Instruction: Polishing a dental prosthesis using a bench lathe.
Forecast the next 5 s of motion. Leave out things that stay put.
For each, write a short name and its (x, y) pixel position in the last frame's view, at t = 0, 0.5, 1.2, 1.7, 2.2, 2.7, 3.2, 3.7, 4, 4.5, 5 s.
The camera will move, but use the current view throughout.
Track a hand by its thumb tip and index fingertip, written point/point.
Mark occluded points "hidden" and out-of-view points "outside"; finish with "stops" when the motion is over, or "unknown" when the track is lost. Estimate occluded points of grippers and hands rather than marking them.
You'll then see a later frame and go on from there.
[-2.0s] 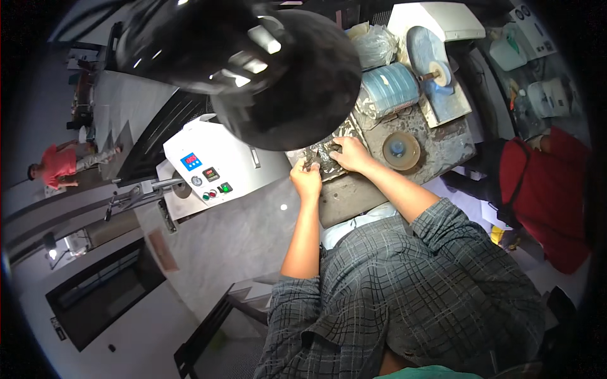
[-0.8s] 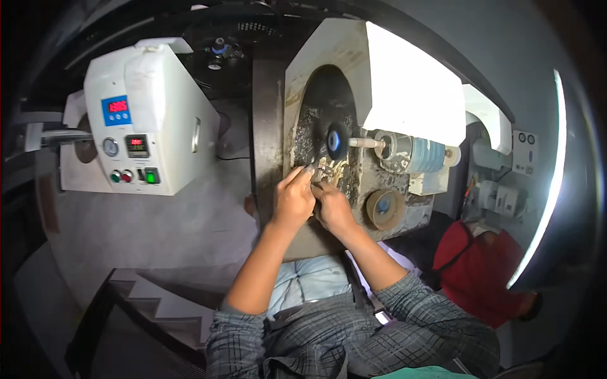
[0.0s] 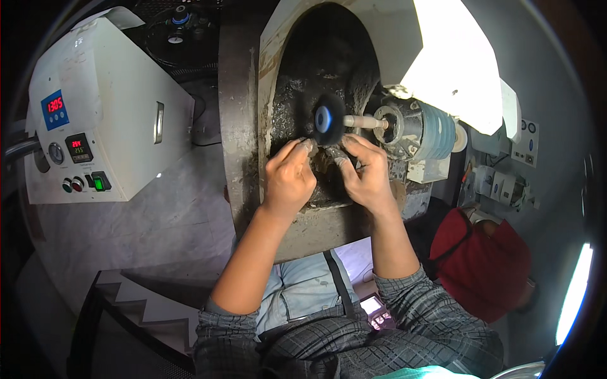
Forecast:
pink partial denture: (322, 147) (329, 147) (328, 145) (328, 148) (325, 145) (324, 146) (316, 153) (311, 149) (305, 145) (317, 151) (323, 156)
left hand: (300, 154)/(310, 139) (307, 153)/(315, 140) (305, 152)/(312, 142) (303, 153)/(312, 145) (305, 149)/(315, 140) (302, 152)/(308, 144) (292, 159)/(295, 151) (290, 157)/(294, 145) (286, 157)/(288, 145) (292, 160)/(300, 150) (308, 163)/(313, 153)
right hand: (345, 157)/(338, 139) (350, 156)/(345, 140) (346, 158)/(343, 141) (347, 162)/(341, 144) (347, 156)/(343, 141) (342, 160)/(340, 141) (297, 172)/(301, 123) (313, 195)/(308, 168) (318, 195)/(333, 163) (348, 188)/(347, 171) (348, 169)/(345, 146)

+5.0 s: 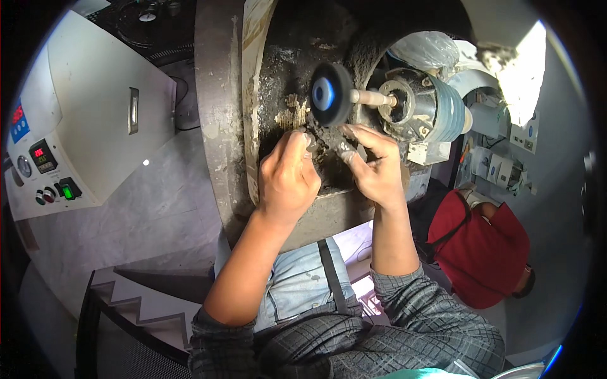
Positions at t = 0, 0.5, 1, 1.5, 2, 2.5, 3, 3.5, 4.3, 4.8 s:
pink partial denture: (316, 137) (323, 132) (327, 130) (327, 126) stops
left hand: (298, 146)/(304, 134) (299, 133)/(305, 121) (308, 137)/(312, 127) (315, 140)/(317, 138) (314, 140)/(314, 136) (301, 131)/(308, 124) (300, 129)/(310, 119) (298, 133)/(305, 125) (297, 132)/(308, 120) (302, 130)/(313, 119)
right hand: (345, 151)/(342, 125) (343, 143)/(338, 124) (351, 135)/(342, 114) (350, 128)/(340, 107) (348, 128)/(337, 109) (343, 136)/(335, 119) (344, 137)/(336, 119) (347, 138)/(340, 120) stops

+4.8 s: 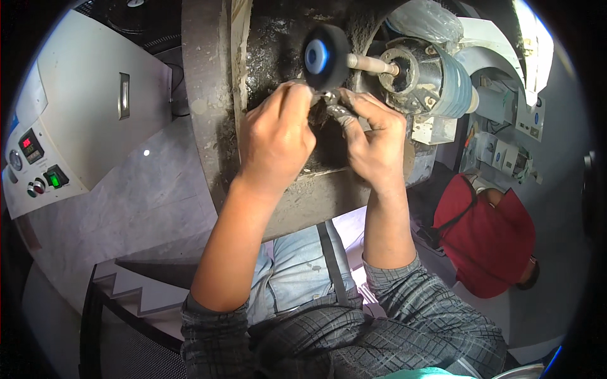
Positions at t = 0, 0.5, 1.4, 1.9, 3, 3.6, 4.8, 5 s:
pink partial denture: (324, 96) (321, 94) (299, 120) (296, 125) (309, 89) (315, 91) (309, 86) (310, 88)
left hand: (295, 101)/(307, 88) (289, 105)/(298, 90) (268, 123)/(273, 115) (272, 133)/(270, 130) (284, 106)/(290, 85) (280, 102)/(288, 83) (279, 99)/(289, 81) (282, 97)/(291, 80)
right hand: (349, 113)/(340, 93) (347, 111)/(337, 89) (336, 128)/(341, 89) (308, 153)/(304, 130) (337, 116)/(334, 98) (335, 113)/(336, 93) (332, 109)/(331, 88) (331, 108)/(331, 89)

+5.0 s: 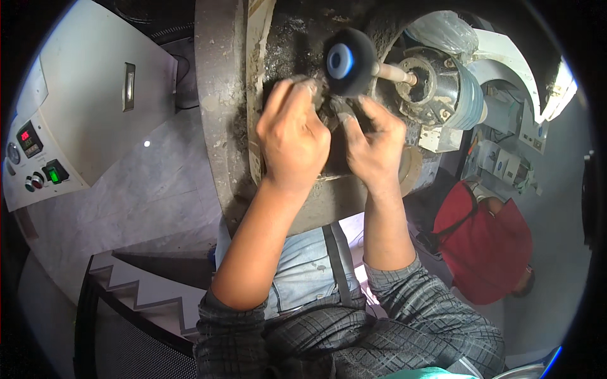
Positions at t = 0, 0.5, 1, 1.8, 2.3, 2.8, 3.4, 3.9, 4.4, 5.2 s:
pink partial denture: (326, 92) (325, 91) (325, 90) (337, 99) (341, 95) (337, 94) (325, 88) (338, 99) (329, 92) (323, 85)
left hand: (299, 99)/(309, 83) (295, 103)/(307, 86) (295, 101)/(306, 83) (323, 115)/(326, 94) (321, 116)/(323, 95) (302, 105)/(308, 82) (296, 97)/(309, 69) (307, 110)/(316, 92) (309, 104)/(311, 85) (300, 97)/(312, 71)
right hand: (345, 113)/(346, 94) (349, 113)/(349, 91) (341, 115)/(345, 94) (370, 106)/(361, 84) (358, 97)/(353, 78) (354, 105)/(352, 89) (338, 111)/(341, 92) (360, 112)/(358, 90) (358, 110)/(356, 88) (342, 109)/(344, 88)

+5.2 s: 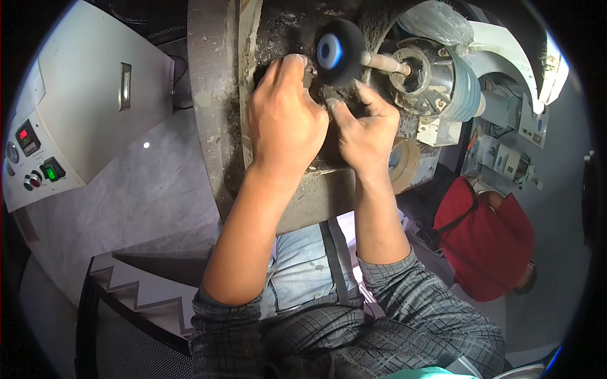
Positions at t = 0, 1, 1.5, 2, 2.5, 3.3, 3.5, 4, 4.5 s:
pink partial denture: (317, 78) (324, 90) (315, 79) (329, 91) (334, 91) (325, 87) (327, 105) (325, 80) (322, 79)
left hand: (293, 90)/(304, 64) (297, 101)/(305, 82) (291, 89)/(303, 59) (294, 105)/(307, 82) (322, 113)/(319, 99) (295, 101)/(301, 78) (290, 117)/(303, 94) (303, 85)/(307, 68) (296, 93)/(306, 73)
right hand: (336, 102)/(339, 81) (350, 102)/(348, 82) (336, 104)/(339, 84) (348, 111)/(351, 89) (356, 91)/(356, 72) (353, 111)/(355, 88) (369, 138)/(373, 98) (346, 100)/(347, 85) (339, 106)/(347, 84)

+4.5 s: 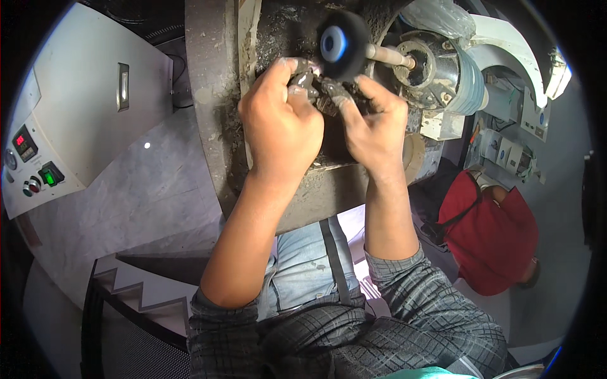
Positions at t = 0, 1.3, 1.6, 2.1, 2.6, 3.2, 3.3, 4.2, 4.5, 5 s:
pink partial denture: (318, 74) (316, 78) (312, 78) (322, 94) (316, 74) (313, 74) (314, 78) (283, 97) (290, 94) (308, 75)
left hand: (291, 89)/(300, 68) (292, 91)/(295, 66) (282, 91)/(294, 68) (289, 106)/(299, 84) (293, 83)/(300, 65) (292, 90)/(296, 72) (291, 90)/(298, 72) (260, 113)/(251, 89) (262, 113)/(259, 88) (289, 88)/(291, 67)
right hand: (337, 101)/(344, 78) (346, 101)/(344, 84) (345, 102)/(342, 87) (358, 129)/(359, 85) (346, 96)/(342, 77) (341, 96)/(338, 78) (342, 102)/(337, 81) (308, 153)/(294, 130) (343, 144)/(335, 116) (341, 102)/(334, 83)

